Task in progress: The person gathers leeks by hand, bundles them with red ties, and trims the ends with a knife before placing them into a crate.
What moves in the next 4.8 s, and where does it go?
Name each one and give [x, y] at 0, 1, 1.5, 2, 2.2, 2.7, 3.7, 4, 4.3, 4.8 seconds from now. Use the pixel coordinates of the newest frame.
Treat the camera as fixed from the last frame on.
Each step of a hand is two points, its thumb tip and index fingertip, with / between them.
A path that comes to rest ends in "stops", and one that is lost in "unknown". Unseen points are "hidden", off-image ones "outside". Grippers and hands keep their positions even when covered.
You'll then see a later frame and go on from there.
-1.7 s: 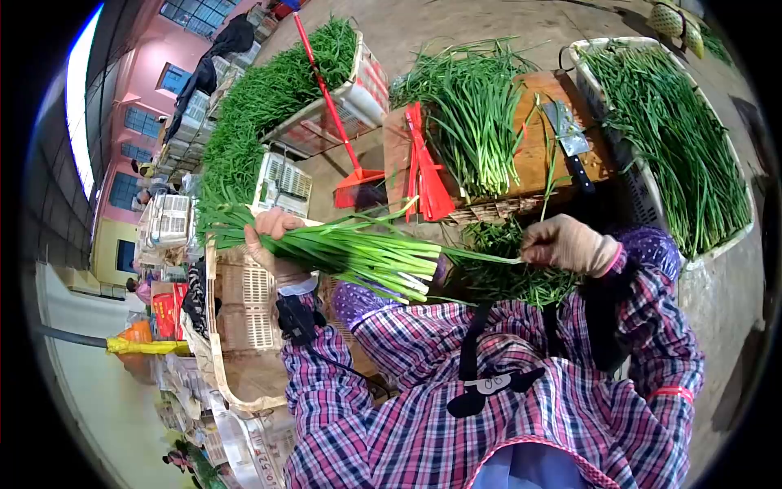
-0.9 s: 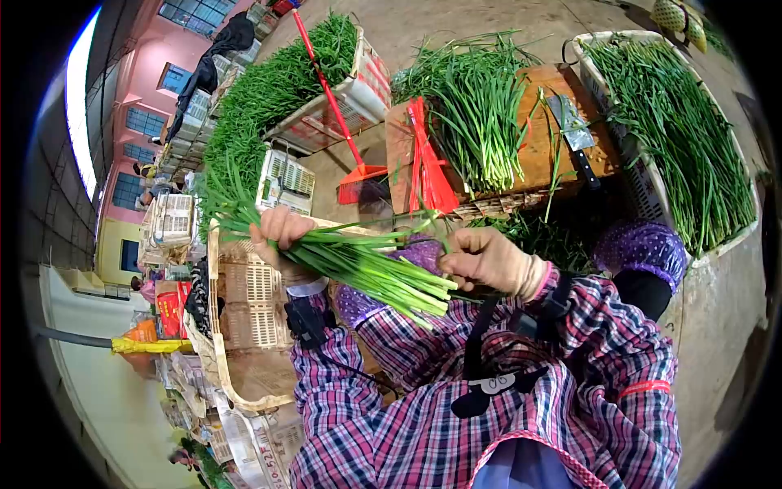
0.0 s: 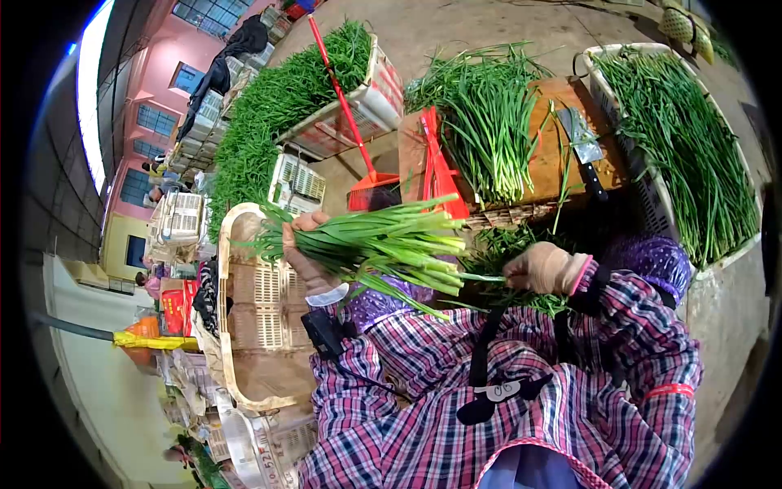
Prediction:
bunch of green leeks: [360, 241] [340, 237] [364, 186] [383, 194] [386, 204] [408, 222] [407, 196] [433, 202] [431, 208] [402, 217]
left hand: [281, 220]/[301, 225] [268, 194]/[284, 200] [345, 156]/[363, 157] [358, 164]/[376, 171] [362, 162]/[378, 173] [367, 176]/[374, 166] [425, 178]/[423, 164] [460, 199]/[451, 168] [434, 180]/[437, 161] [376, 190]/[382, 178]
right hand: [513, 278]/[516, 275] [534, 268]/[535, 259] [472, 255]/[465, 200] [481, 246]/[473, 225] [484, 252]/[478, 193] [491, 225]/[487, 238] [483, 181]/[481, 169] [435, 164]/[438, 153] [443, 146]/[450, 155] [466, 164]/[456, 141]

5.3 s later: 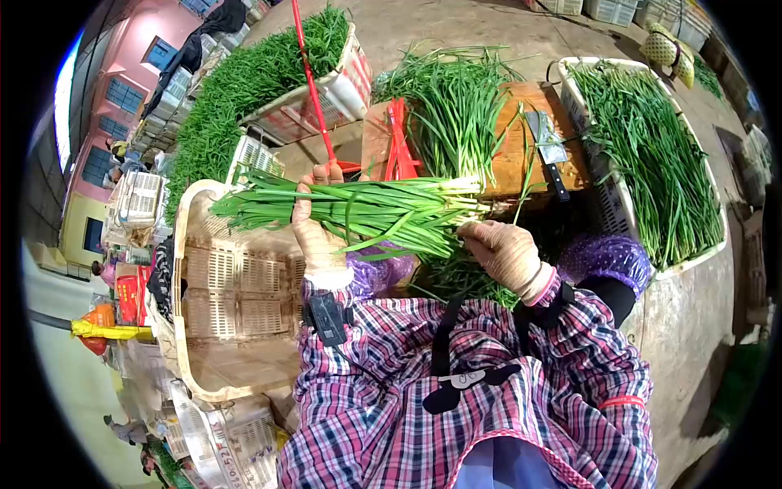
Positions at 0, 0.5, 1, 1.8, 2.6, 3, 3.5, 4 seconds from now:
bunch of green leeks: [360, 210] [363, 214] [360, 215] [319, 205] [337, 211] [338, 208] [339, 206] [326, 211]
left hand: [303, 187]/[308, 174] [311, 189]/[318, 179] [302, 186]/[312, 176] [242, 197]/[246, 190] [261, 187]/[275, 186] [282, 171]/[295, 168] [259, 173]/[271, 177] [239, 185]/[250, 193]
right hand: [469, 242]/[463, 231] [456, 230]/[461, 222] [453, 230]/[452, 231] [483, 259]/[477, 250] [441, 205]/[425, 218] [462, 212]/[446, 223] [449, 297]/[455, 302] [489, 245]/[483, 233]

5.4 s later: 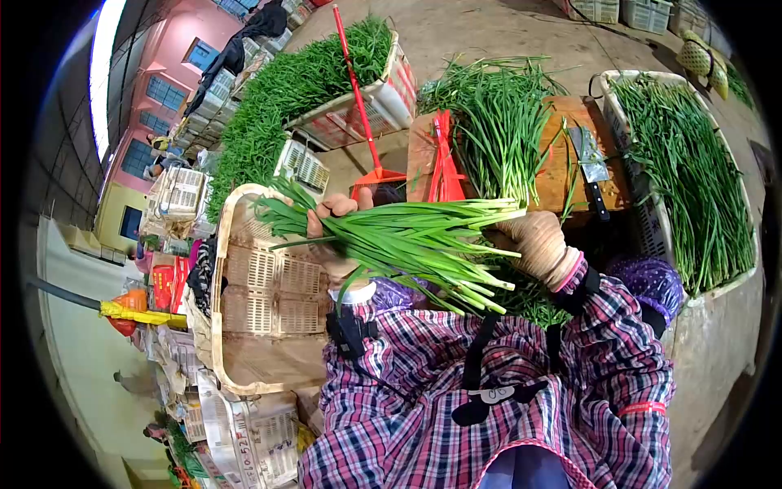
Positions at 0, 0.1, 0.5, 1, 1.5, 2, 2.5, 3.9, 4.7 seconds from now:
left hand: [310, 208]/[329, 205] [308, 207]/[327, 206] [316, 201]/[331, 206] [328, 189]/[341, 197] [327, 191]/[344, 194] [298, 206]/[313, 209] [311, 205]/[331, 201] [339, 208]/[349, 201] [335, 214]/[344, 208]
right hand: [492, 239]/[488, 221] [493, 240]/[490, 224] [498, 246]/[496, 241] [488, 259]/[486, 247] [489, 244]/[488, 239] [511, 269]/[514, 266] [483, 257]/[496, 250] [494, 270]/[496, 240] [468, 307]/[466, 293]

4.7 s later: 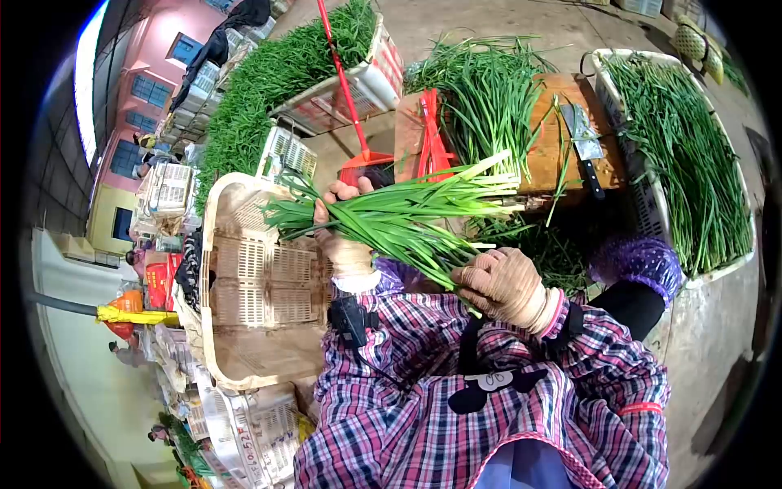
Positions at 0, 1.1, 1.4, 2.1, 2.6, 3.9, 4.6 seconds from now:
bunch of green leeks: [393, 222] [392, 214] [398, 217] [415, 222] [422, 225] [392, 223] [300, 231]
left hand: [319, 198]/[328, 192] [331, 171]/[351, 168] [327, 173]/[341, 177] [332, 174]/[345, 178] [339, 173]/[354, 180] [305, 181]/[320, 185] [226, 234]/[233, 232]
right hand: [461, 291]/[458, 276] [498, 277]/[497, 263] [489, 276]/[489, 266] [502, 232]/[509, 208] [497, 234]/[495, 218] [490, 244]/[488, 237] [613, 199]/[614, 201]

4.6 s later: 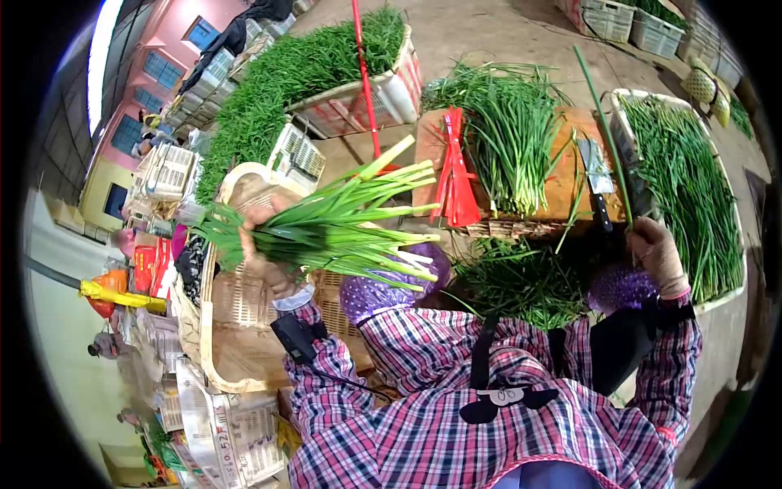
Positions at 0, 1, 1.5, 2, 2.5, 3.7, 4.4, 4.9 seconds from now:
bunch of green leeks: [320, 232] [416, 168] [560, 198] [594, 202] [550, 203] [425, 192] [431, 183] [485, 170]
left hand: [240, 225]/[248, 224] [405, 103]/[424, 113] [588, 104]/[576, 77] [538, 196]/[536, 183] [579, 178]/[573, 183] [413, 156]/[426, 165] [439, 160]/[446, 169] [455, 160]/[462, 157]
right hand: [627, 232]/[627, 234] [465, 236]/[438, 158] [580, 178]/[542, 173] [600, 187]/[574, 188] [550, 209]/[513, 214] [516, 305]/[521, 296] [479, 272]/[499, 206] [469, 208]/[481, 174]

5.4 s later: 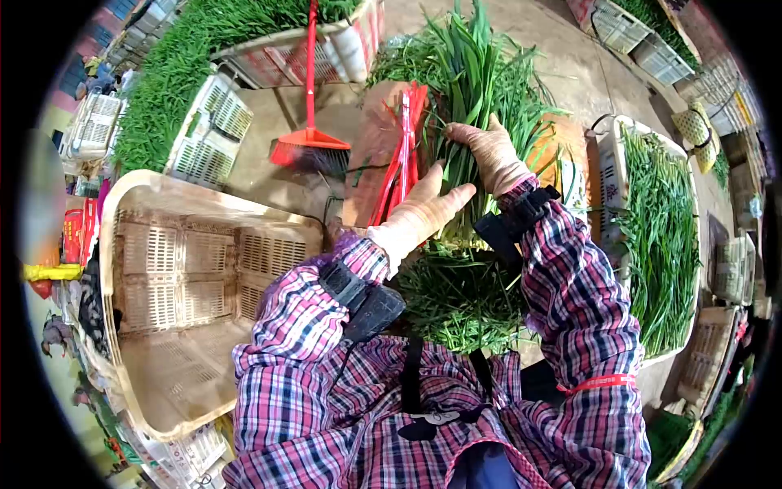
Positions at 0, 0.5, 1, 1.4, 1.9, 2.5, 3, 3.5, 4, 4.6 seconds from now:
bunch of green leeks: [467, 128] [481, 139] [475, 153] stops
red tie strip: hidden hidden hidden [406, 190] [411, 184] [417, 176] [430, 178] [476, 198] stops
left hand: [472, 187]/[442, 160] [464, 190]/[446, 170] [466, 197]/[446, 181] [422, 200]/[414, 194] [422, 185]/[422, 187] [425, 174]/[426, 190] [441, 177]/[443, 184] [437, 178]/[438, 187] [427, 177]/[425, 188] [423, 179]/[426, 184]
right hand: [447, 124]/[466, 111] [479, 131]/[502, 121] [461, 166]/[453, 145] [454, 179]/[450, 178] [455, 180]/[451, 175] [458, 175]/[452, 163] [455, 172]/[448, 156] [436, 303]/[433, 291] [498, 263]/[496, 259] [533, 211]/[529, 207]

